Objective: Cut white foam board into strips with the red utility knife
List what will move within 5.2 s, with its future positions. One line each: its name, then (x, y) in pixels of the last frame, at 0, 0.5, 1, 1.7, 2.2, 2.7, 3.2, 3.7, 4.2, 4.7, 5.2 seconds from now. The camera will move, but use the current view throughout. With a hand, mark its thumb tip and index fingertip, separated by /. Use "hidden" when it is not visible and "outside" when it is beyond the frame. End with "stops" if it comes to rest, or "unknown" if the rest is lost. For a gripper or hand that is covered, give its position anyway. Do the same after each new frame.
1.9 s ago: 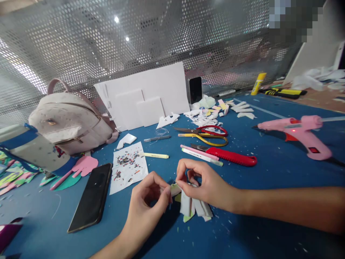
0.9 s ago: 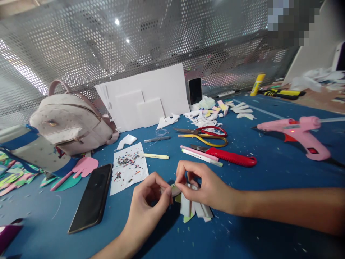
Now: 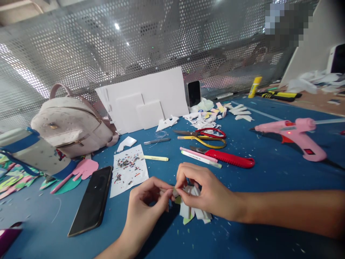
left hand: (174, 188)/(173, 193) (173, 186)/(174, 192) (174, 189)/(173, 194) (174, 187)/(172, 192) (174, 186)/(173, 192) (172, 187)/(172, 189) (174, 189)/(171, 187) (176, 188)/(171, 190) (175, 187)/(171, 191) (177, 189)/(172, 193) (174, 189)/(176, 191)

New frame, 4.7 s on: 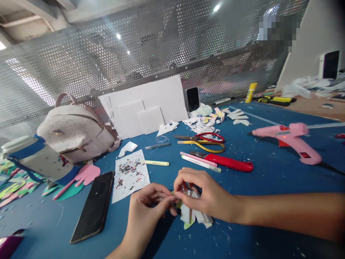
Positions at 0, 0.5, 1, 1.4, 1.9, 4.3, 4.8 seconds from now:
pink hot glue gun: (289, 135) (289, 135) (289, 135) (289, 135) (289, 135) (257, 152) (216, 175)
left hand: (177, 193)/(173, 197) (175, 194)/(177, 196) (173, 194)/(175, 197) (174, 193)/(175, 198) (171, 194)/(175, 198) (171, 189)/(173, 200) (171, 192)/(173, 202)
right hand: (178, 193)/(179, 197) (179, 191)/(179, 195) (179, 190)/(179, 194) (178, 190)/(179, 195) (178, 191)/(179, 195) (255, 157)/(262, 167) (218, 184)/(221, 196)

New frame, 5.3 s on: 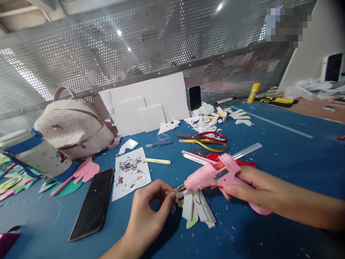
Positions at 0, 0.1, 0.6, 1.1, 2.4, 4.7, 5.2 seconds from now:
right hand: (222, 187)/(226, 198) (222, 186)/(227, 196) (221, 186)/(228, 195) (221, 190)/(233, 197) (220, 181)/(229, 194) unknown

